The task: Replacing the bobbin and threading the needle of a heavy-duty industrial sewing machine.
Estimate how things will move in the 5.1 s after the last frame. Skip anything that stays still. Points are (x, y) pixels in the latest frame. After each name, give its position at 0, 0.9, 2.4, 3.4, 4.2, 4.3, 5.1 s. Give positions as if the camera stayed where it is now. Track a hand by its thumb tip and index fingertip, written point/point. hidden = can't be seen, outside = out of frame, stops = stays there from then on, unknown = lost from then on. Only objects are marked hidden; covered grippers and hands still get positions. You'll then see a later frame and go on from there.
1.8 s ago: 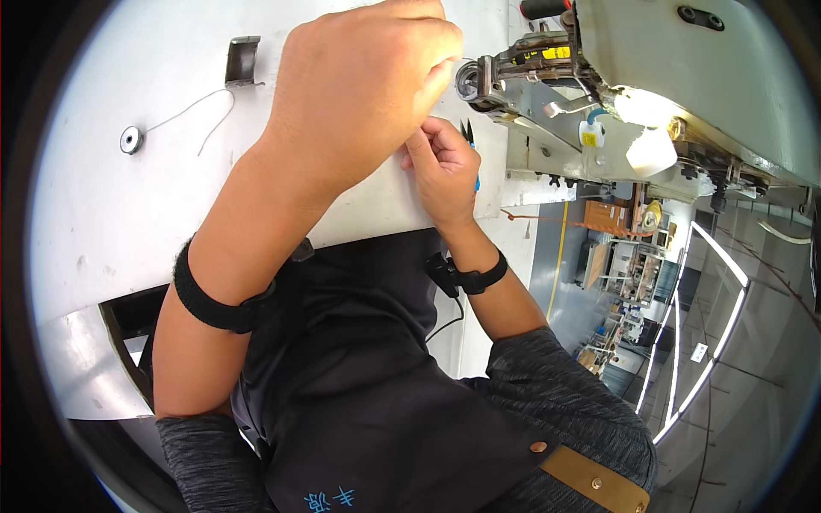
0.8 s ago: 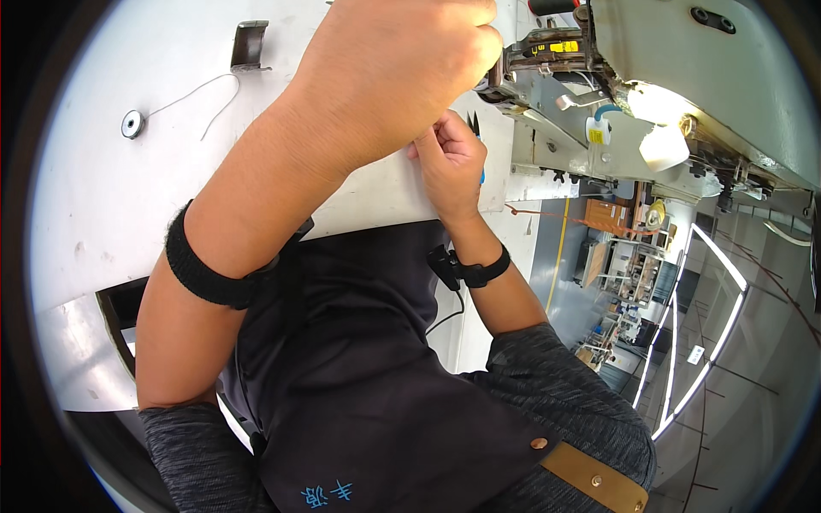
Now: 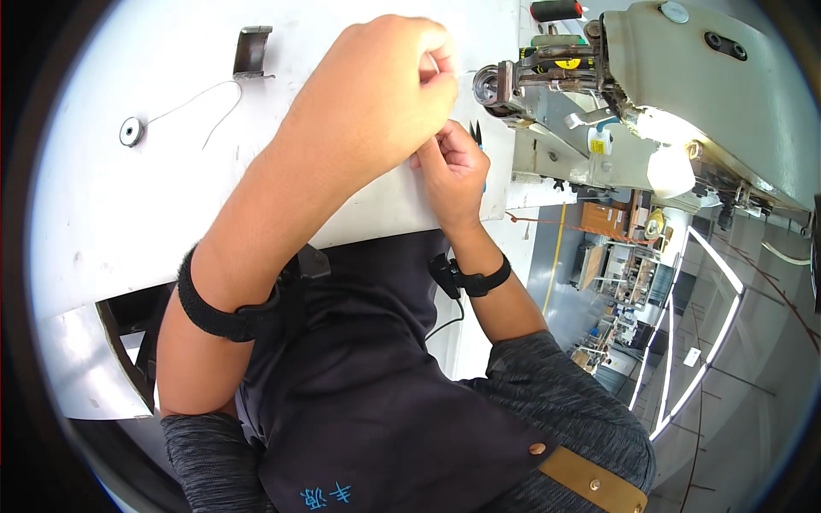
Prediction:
thin metal pick tool: (439, 72) (463, 88) hidden hidden (462, 62) (430, 54) hidden
left hand: (443, 81)/(438, 77) (456, 97)/(450, 119) (455, 77)/(451, 79) (471, 75)/(465, 76) (447, 64)/(444, 61) (439, 62)/(435, 55) (465, 88)/(460, 86)
right hand: (416, 130)/(412, 121) (413, 139)/(412, 121) (413, 143)/(419, 126) (408, 154)/(419, 137) (408, 140)/(409, 129) stops

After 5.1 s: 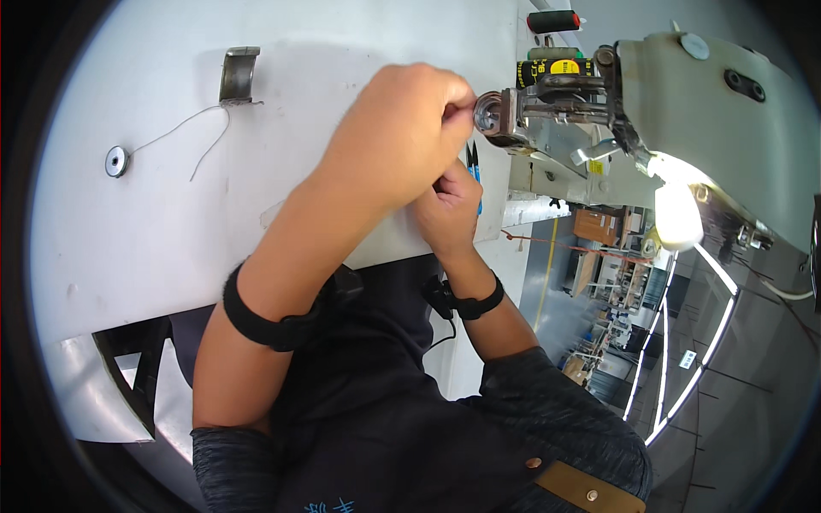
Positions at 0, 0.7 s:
left hand: (464, 112)/(458, 108) (470, 88)/(460, 83)

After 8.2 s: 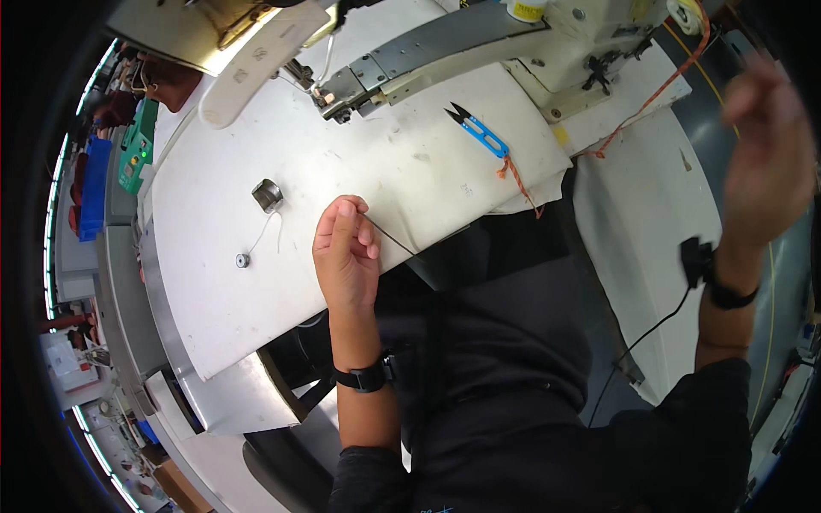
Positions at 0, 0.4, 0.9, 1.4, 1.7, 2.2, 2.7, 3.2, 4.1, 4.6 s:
thin metal pick tool: (387, 235) (388, 242) (390, 203) (390, 169) (378, 161) (375, 160) (395, 158) (382, 160) (357, 128) (352, 129)
left hand: (340, 205)/(353, 201) (336, 204)/(344, 197) (331, 195)/(342, 189) (333, 213)/(344, 215) (331, 215)/(344, 222) stops

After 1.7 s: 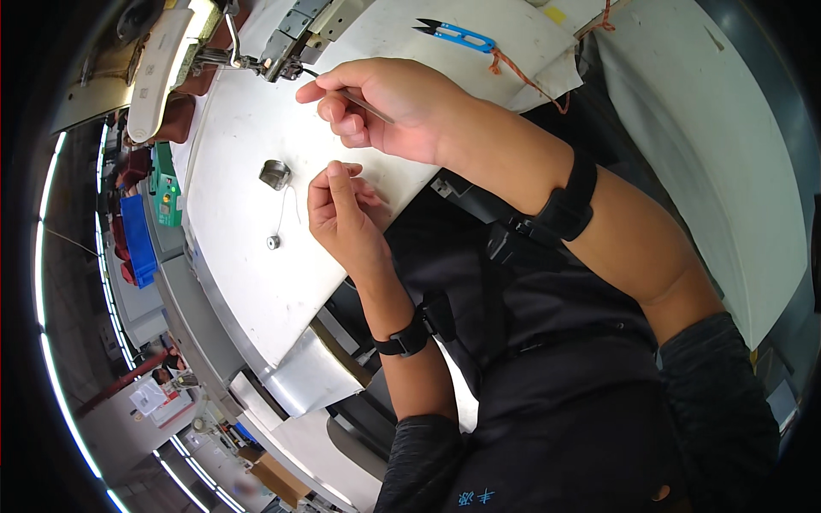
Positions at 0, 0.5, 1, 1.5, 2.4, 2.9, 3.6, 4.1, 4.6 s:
thin metal pick tool: (350, 97) (349, 98) (366, 88) (360, 96) (320, 75) (315, 79) (318, 76) (308, 75) (317, 81)
right hand: (319, 82)/(304, 103) (315, 82)/(299, 98) (329, 80)/(306, 99) (308, 75)/(288, 92) (334, 82)/(322, 108) (330, 87)/(318, 112) (334, 84)/(318, 109) (318, 80)/(301, 106) (335, 86)/(321, 115)

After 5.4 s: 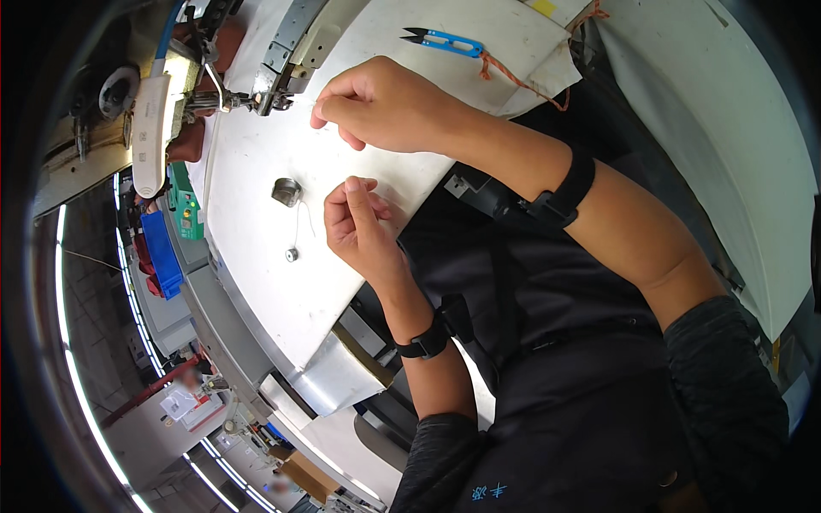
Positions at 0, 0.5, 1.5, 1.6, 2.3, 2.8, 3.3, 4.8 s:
right hand: (326, 112)/(322, 132) (318, 109)/(315, 129) (322, 105)/(322, 124) (322, 107)/(322, 126) (319, 109)/(339, 124) (328, 108)/(355, 124) (329, 110)/(356, 124) (324, 128)/(345, 131)

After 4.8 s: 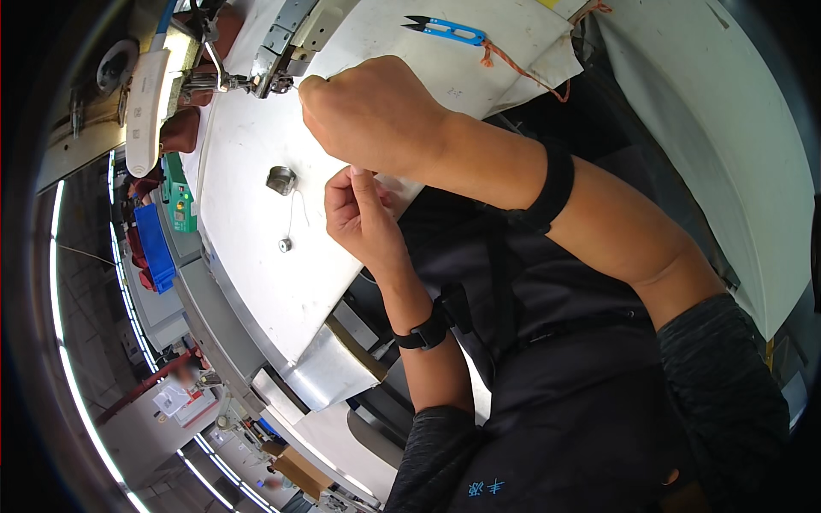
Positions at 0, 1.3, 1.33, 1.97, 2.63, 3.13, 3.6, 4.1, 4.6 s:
thin metal pick tool: (295, 87) (296, 88) (295, 88) (295, 87) (299, 90) (302, 92) (310, 92) (297, 91) (305, 103)
right hand: (321, 113)/(343, 116) (340, 131)/(348, 121) (341, 130)/(348, 121) (331, 126)/(342, 120) (329, 135)/(338, 126) (317, 116)/(330, 116) (319, 97)/(322, 114) (317, 99)/(313, 104) (337, 118)/(323, 105)

